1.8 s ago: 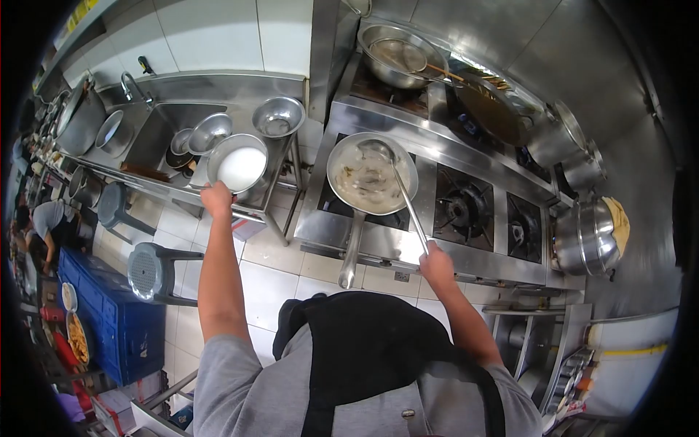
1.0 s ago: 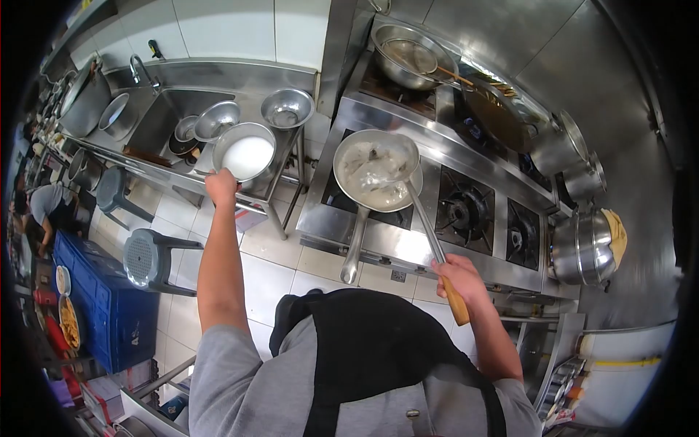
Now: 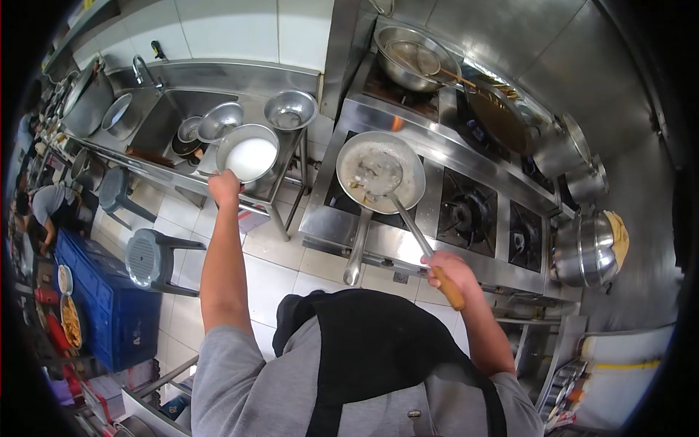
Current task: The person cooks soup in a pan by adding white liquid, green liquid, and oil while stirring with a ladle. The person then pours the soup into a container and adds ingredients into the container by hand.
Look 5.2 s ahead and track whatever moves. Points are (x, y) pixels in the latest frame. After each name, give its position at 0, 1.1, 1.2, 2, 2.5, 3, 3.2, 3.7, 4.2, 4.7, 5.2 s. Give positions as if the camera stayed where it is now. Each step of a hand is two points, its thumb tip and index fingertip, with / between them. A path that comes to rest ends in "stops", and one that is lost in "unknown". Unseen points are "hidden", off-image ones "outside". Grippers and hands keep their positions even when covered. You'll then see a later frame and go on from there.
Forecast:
steel ladle with wooden handle: (407, 219) (397, 229) (400, 225) (414, 215) (421, 216) (412, 228) (397, 220) (413, 193) (415, 219) (430, 209) (429, 209)
steel pot of white liquid: (248, 156) (247, 155) (247, 155) (247, 154) (247, 156) (247, 155) (246, 155) (248, 156) (286, 145) (304, 143) (264, 152)
left hand: (227, 173)/(220, 172) (227, 173)/(221, 170) (227, 174)/(219, 171) (226, 173)/(223, 172) (227, 172)/(220, 170) (227, 172)/(219, 171) (226, 172)/(219, 171) (227, 171)/(223, 168) (256, 146)/(253, 141) (274, 150)/(267, 148) (242, 165)/(241, 162)
right hand: (426, 259)/(429, 263) (418, 306)/(423, 300) (419, 299)/(424, 292) (418, 265)/(424, 267) (431, 271)/(435, 279) (434, 307)/(440, 305) (425, 296)/(431, 291) (430, 260)/(436, 256) (424, 262)/(426, 267) (437, 271)/(443, 271) (440, 281)/(446, 279)

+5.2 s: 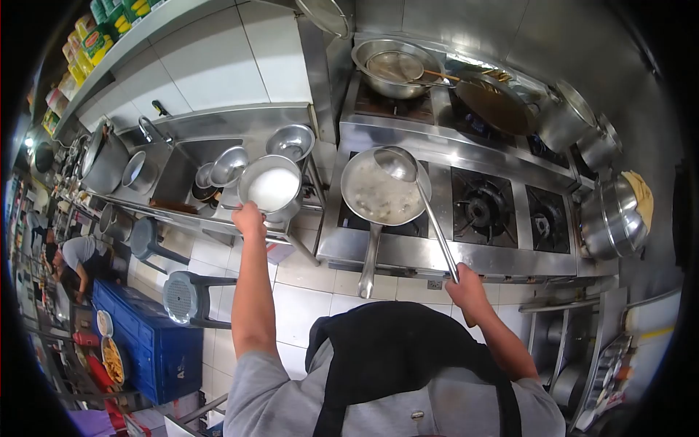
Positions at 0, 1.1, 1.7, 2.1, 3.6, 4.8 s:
steel ladle with wooden handle: (430, 213) (300, 213) (298, 215) (313, 214) (423, 231) (413, 227)
steel pot of white liquid: (270, 188) (260, 194) (259, 190) (265, 189) (287, 176) (254, 195)
left hand: (251, 203)/(251, 200) (239, 213)/(235, 215) (240, 212)/(237, 214) (242, 206)/(237, 205) (264, 186)/(258, 182) (371, 266)/(381, 275)
right hand: (453, 282)/(459, 279) (343, 243)/(344, 233) (351, 259)/(356, 251) (374, 265)/(377, 257) (440, 288)/(443, 288) (424, 273)/(426, 273)

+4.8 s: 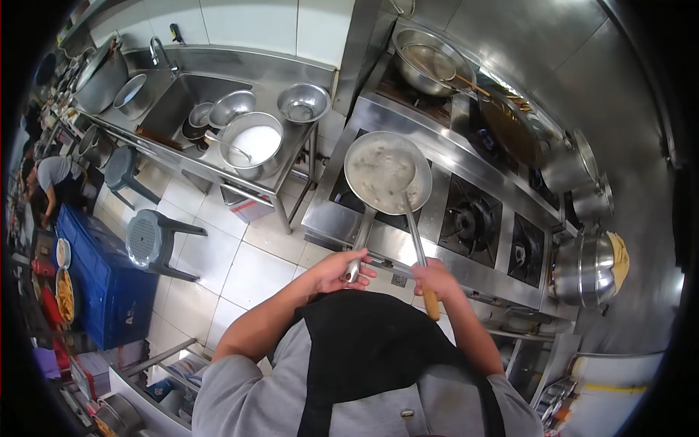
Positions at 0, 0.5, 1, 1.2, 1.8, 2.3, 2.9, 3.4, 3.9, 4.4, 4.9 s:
steel ladle with wooden handle: (412, 222) (434, 210) (438, 212) (420, 224) (413, 214) (400, 231) (404, 251) (432, 213) (417, 225) (382, 262) (381, 246)
left hand: (364, 251)/(370, 262) (315, 251)/(315, 256) (275, 358)/(280, 365) (303, 386)/(308, 392) outside (138, 430)/(141, 428) (135, 433)/(140, 431) outside outside unknown
right hand: (412, 270)/(413, 270) (437, 274)/(438, 273) (444, 255)/(440, 248) (445, 253)/(441, 253) (423, 259)/(428, 252) (404, 277)/(412, 270) (409, 267)/(415, 270) (431, 257)/(435, 256) (412, 274)/(418, 267) (379, 296)/(393, 287) (377, 286)/(390, 282)

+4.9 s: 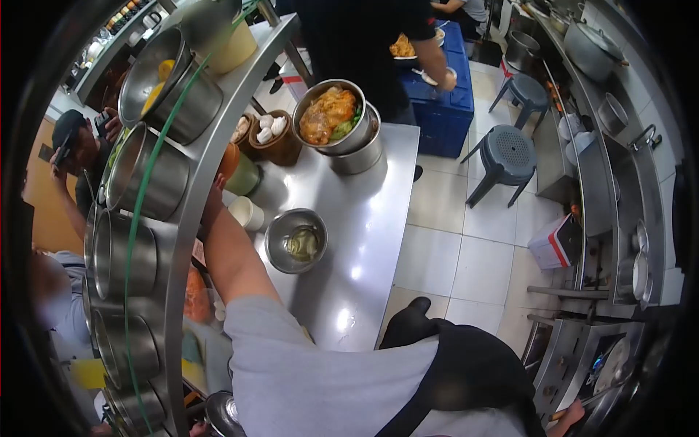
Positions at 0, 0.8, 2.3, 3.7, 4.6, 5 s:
steel ladle with wooden handle: (604, 391) (605, 388) hidden (606, 417) (594, 404) (602, 407)
green plastic container: (241, 175) (253, 175) (250, 180) (579, 268) (632, 340) (632, 355)
orange round lid: (228, 162) (235, 160) (308, 188) stops
left hand: (199, 166)/(202, 168) (221, 172)/(221, 174) (294, 170)/(277, 159) (593, 281)/(591, 281) (646, 350)/(646, 344) (644, 363)/(646, 358)
right hand: (578, 400)/(576, 406) (583, 391)/(579, 399) (585, 386)/(579, 393) (586, 432)/(584, 434) (563, 436)/(565, 435) (573, 434)/(574, 433)

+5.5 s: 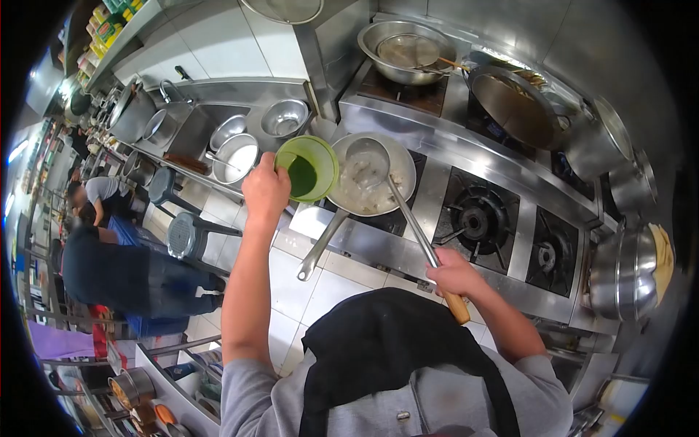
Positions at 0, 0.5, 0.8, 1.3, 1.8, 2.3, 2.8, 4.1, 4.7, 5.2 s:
steel ladle with wooden handle: (406, 213) (413, 221) (406, 229) (408, 226) (417, 224) (424, 222) (418, 192) (409, 222) (383, 208) (365, 233)
green plastic container: (306, 168) (327, 148) (330, 143) (335, 135) (343, 129) (349, 130) (308, 143) (307, 132) (149, 361) (165, 411)
left hand: (277, 166)/(274, 159) (301, 143)/(297, 136) (316, 138)/(314, 134) (325, 133)/(324, 129) (333, 128)/(331, 124) (324, 128)/(319, 124) (273, 145)/(266, 139) (275, 134)/(269, 128) (161, 363)/(161, 361) (161, 431)/(166, 424)
right hand: (427, 272)/(431, 270) (438, 271)/(435, 269) (427, 275)/(424, 271) (428, 274)/(423, 269) (437, 271)/(432, 267) (442, 269)/(439, 265) (446, 248)/(451, 239) (426, 265)/(430, 267) (419, 268)/(422, 266) (401, 302)/(410, 293)

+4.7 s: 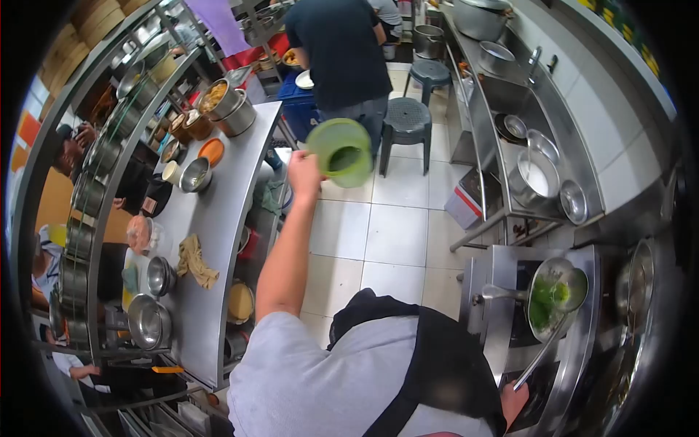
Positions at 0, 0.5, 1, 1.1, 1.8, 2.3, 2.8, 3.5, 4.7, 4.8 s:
steel ladle with wooden handle: (552, 339) (531, 333) (544, 340) (549, 341) (553, 361) (533, 353) (542, 333) (527, 368) (531, 337) (538, 334)
green plastic container: (340, 152) (228, 162) stops
left hand: (315, 155)/(314, 153) (197, 158)/(208, 161) (441, 236)/(441, 244) (495, 272)/(489, 282) (512, 303)/(504, 319) (462, 305)/(453, 308) (427, 291)/(420, 290) (403, 287)/(397, 287) stops
right hand: (511, 385)/(512, 386) (487, 386)/(492, 388) (506, 378)/(512, 380) (508, 379)/(513, 381) (520, 394)/(520, 395) (487, 407)/(491, 409) (507, 369)/(510, 371) (489, 400)/(490, 400) (489, 385)/(495, 387) (498, 383)/(503, 384)

